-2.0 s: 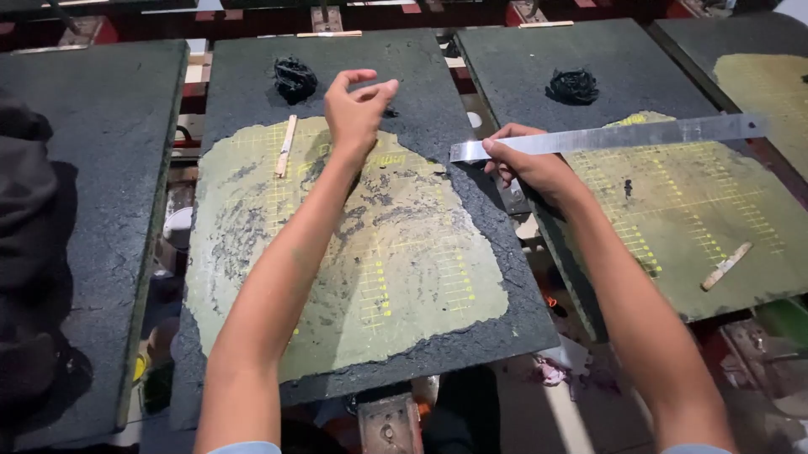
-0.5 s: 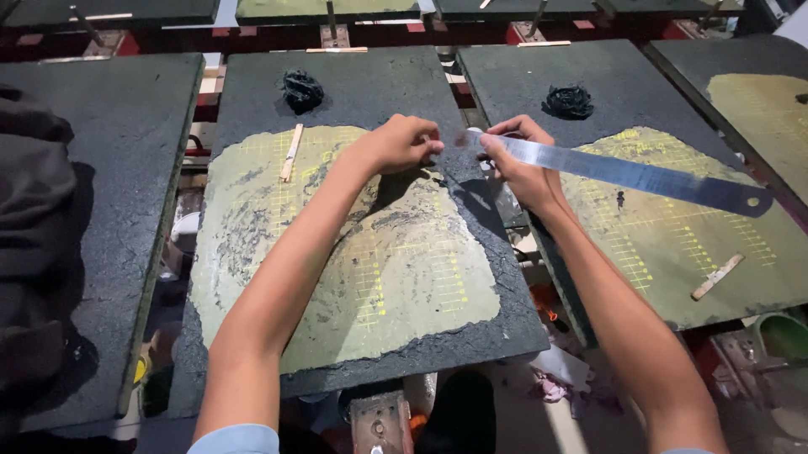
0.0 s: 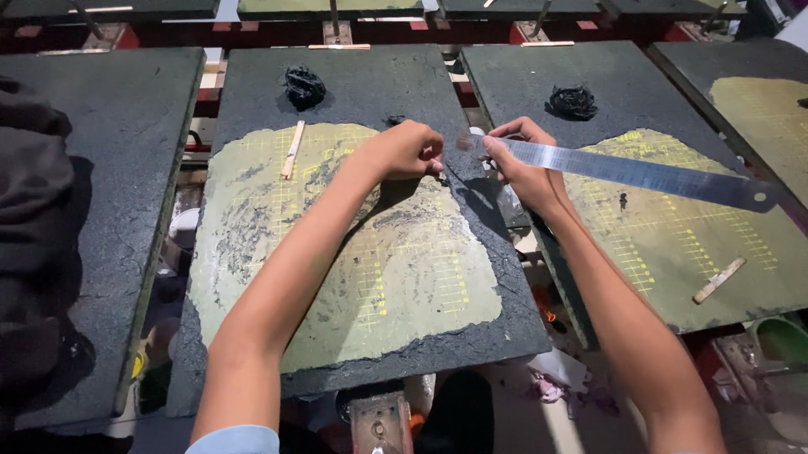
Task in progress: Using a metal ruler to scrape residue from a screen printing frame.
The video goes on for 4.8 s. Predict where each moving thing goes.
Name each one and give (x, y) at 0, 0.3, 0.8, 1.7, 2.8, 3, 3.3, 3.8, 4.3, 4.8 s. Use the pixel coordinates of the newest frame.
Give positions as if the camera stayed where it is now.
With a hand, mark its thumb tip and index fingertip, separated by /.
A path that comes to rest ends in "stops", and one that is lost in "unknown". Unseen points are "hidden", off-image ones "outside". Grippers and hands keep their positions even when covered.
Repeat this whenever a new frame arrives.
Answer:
metal ruler: (615, 169) (615, 169) (613, 167) (564, 230) (444, 247) (440, 244) (541, 172) (610, 139) (590, 141) (590, 146)
left hand: (438, 172)/(434, 165) (439, 162)/(431, 157) (444, 172)/(442, 161) (440, 158)/(431, 157) (401, 90)/(395, 96) (386, 88)/(385, 90) (369, 92)/(367, 77) (394, 106)/(376, 99) (403, 111)/(380, 105) (390, 99)/(390, 107)
right hand: (485, 137)/(491, 133) (484, 136)/(490, 132) (480, 141)/(484, 136) (454, 196)/(449, 188) (418, 183)/(437, 191) (414, 183)/(434, 190) (456, 144)/(456, 146) (475, 135)/(473, 130) (461, 146)/(462, 141) (454, 148)/(448, 139)

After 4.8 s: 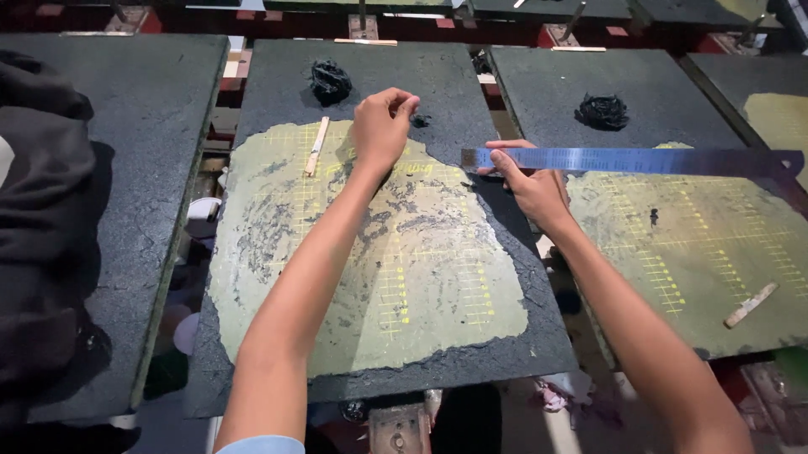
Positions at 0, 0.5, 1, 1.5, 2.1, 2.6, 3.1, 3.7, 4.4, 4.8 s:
metal ruler: (631, 160) (631, 157) (625, 151) (650, 151) (412, 218) (424, 159) (447, 141) (359, 150) (368, 160) (390, 199)
left hand: (419, 99)/(418, 107) (425, 104)/(414, 124) (455, 143)/(457, 124) (384, 152)/(376, 110) (335, 138)/(321, 169) (336, 137)/(323, 168) (333, 137)/(323, 172) (339, 154)/(326, 168) (323, 133)/(312, 164) (324, 130)/(318, 163)
right hand: (485, 154)/(479, 144) (491, 152)/(485, 143) (490, 150)/(485, 144) (497, 146)/(503, 145) (422, 178)/(426, 181) (421, 157)/(417, 157) (413, 134)/(428, 140) (414, 159)/(412, 160) (422, 158)/(420, 158) (416, 154)/(416, 170)

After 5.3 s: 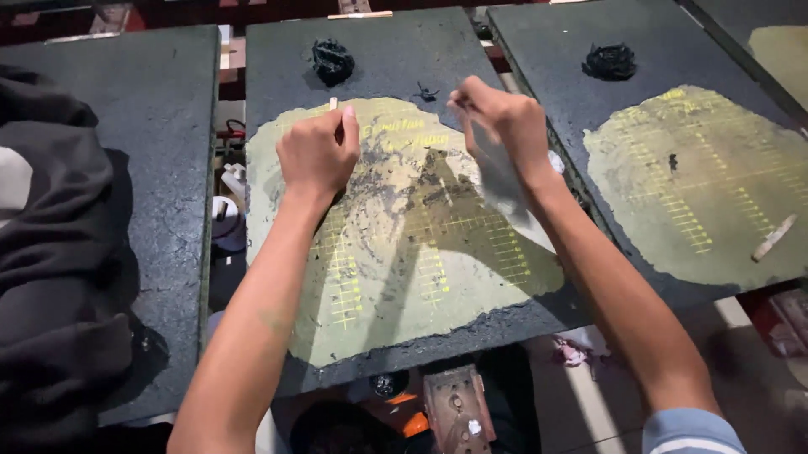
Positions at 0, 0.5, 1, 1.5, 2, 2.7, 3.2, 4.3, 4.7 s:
metal ruler: (492, 158) (530, 90) (379, 195) (656, 148) (503, 198) (562, 122) (436, 94) (439, 51) (409, 75)
left hand: (351, 113)/(343, 144) (343, 111)/(339, 145) (334, 110)/(334, 146) (337, 111)/(335, 145) (341, 112)/(336, 143) (345, 114)/(340, 142) stops
right hand: (465, 106)/(466, 107) (451, 106)/(459, 113) (444, 138)/(443, 132) (463, 110)/(465, 107) (445, 157)/(444, 152) (454, 105)/(446, 110) (402, 101)/(440, 142) (399, 89)/(414, 140) (402, 103)/(417, 139)

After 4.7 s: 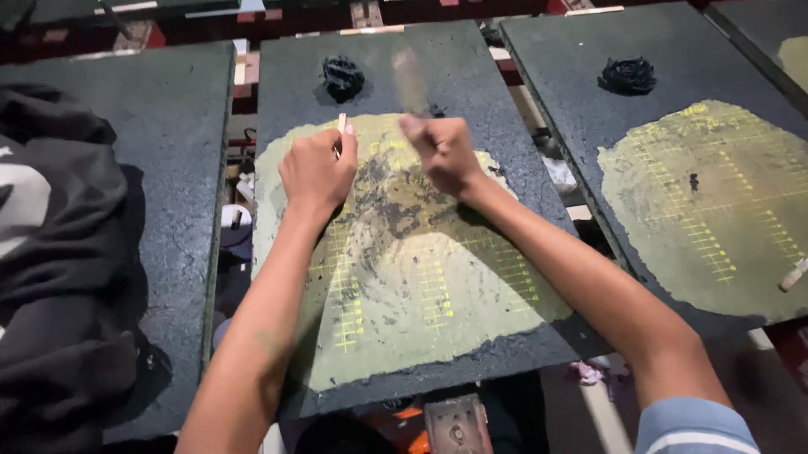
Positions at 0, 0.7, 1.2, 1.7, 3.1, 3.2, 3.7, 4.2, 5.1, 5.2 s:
metal ruler: (413, 95) (422, 150) (366, 174) (490, 49) (482, 58) (471, 66) (446, 131) (463, 70) (431, 56) (468, 39)
right hand: (405, 123)/(421, 159) (393, 139)/(428, 172) (394, 178)/(416, 197) (439, 87)/(455, 137) (424, 98)/(448, 147) (430, 102)/(461, 144) (405, 129)/(446, 162) (433, 103)/(457, 129) (417, 114)/(447, 151) (422, 100)/(451, 138)

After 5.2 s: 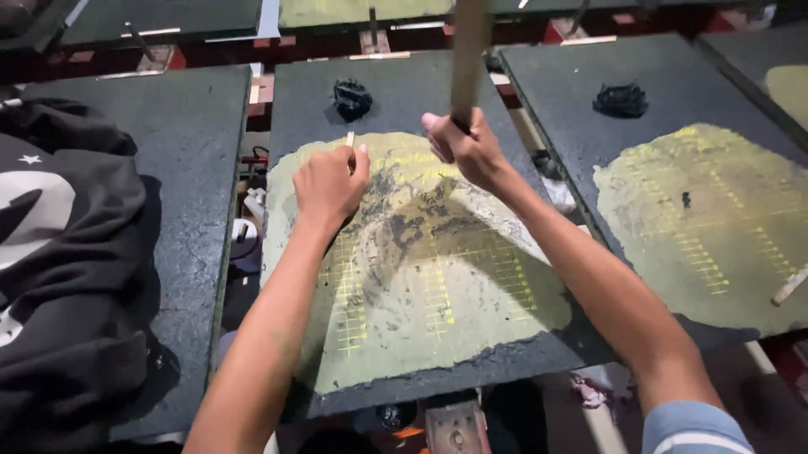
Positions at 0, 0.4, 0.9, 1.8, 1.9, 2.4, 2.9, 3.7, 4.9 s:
metal ruler: (467, 63) (485, 64) (498, 158) (397, 201) (397, 201) (403, 198) (398, 203) (421, 188) (381, 201)
left hand: (364, 152)/(355, 177) (351, 153)/(344, 175) (340, 154)/(336, 180) (345, 155)/(336, 173) (347, 156)/(338, 175) (349, 159)/(340, 178) (351, 159)/(339, 178) (352, 158)/(348, 179) (358, 156)/(342, 180)
right hand: (425, 117)/(452, 153) (436, 99)/(449, 146) (462, 151)/(456, 174) (384, 241)/(410, 282) (383, 241)/(411, 280) (389, 239)/(414, 279) (382, 246)/(411, 289) (400, 216)/(419, 261) (385, 265)/(363, 269)

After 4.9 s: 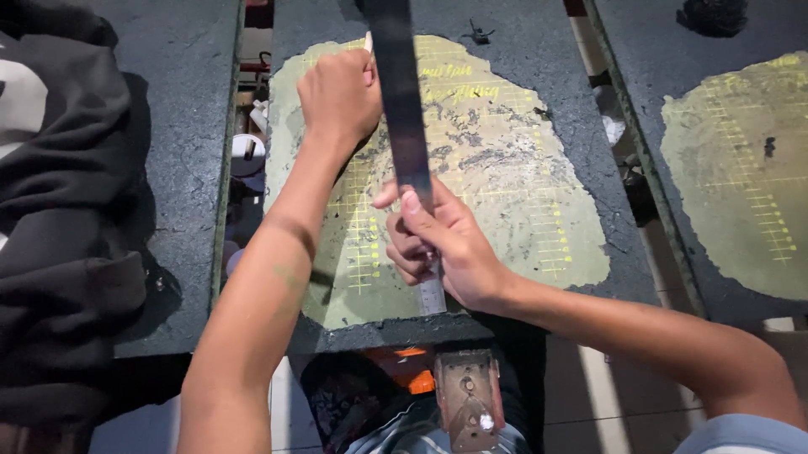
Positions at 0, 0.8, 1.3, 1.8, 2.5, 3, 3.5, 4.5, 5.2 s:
metal ruler: (405, 120) (412, 133) (458, 131) (437, 149) (450, 128) (424, 132) (402, 137) (339, 152) (351, 152)
right hand: (405, 201)/(378, 204) (414, 193)/(423, 237) (439, 187)/(441, 232) (419, 250)/(429, 279) (427, 217)/(440, 253) (414, 223)/(431, 261) (404, 214)/(426, 252) (370, 221)/(399, 252) (374, 221)/(401, 257)

